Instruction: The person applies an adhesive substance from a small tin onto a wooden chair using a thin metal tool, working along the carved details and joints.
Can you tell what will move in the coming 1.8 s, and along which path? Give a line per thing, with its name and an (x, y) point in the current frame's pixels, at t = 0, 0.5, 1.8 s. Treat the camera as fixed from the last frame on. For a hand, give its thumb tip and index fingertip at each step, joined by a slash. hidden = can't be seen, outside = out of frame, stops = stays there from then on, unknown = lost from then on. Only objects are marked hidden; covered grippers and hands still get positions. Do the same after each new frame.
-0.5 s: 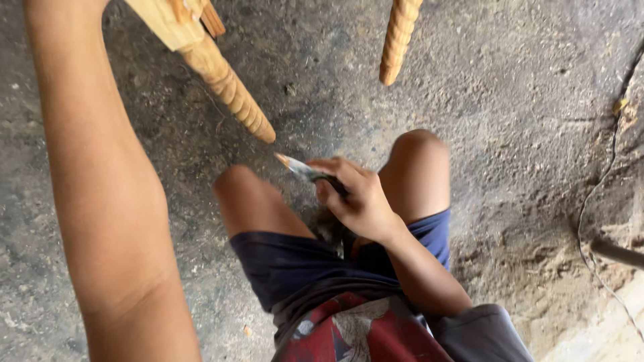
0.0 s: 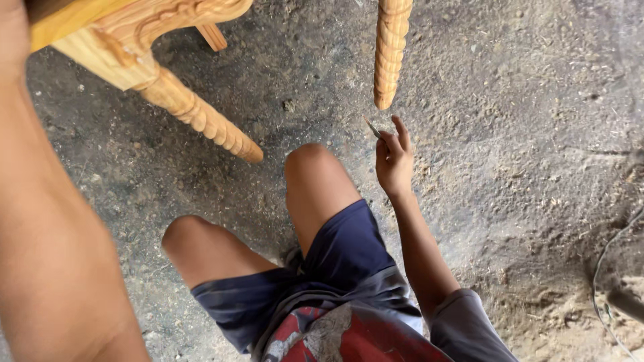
thin metal tool with dark handle: (378, 135) (380, 125) outside
right hand: (381, 135)/(382, 128) (380, 134)/(380, 124) outside

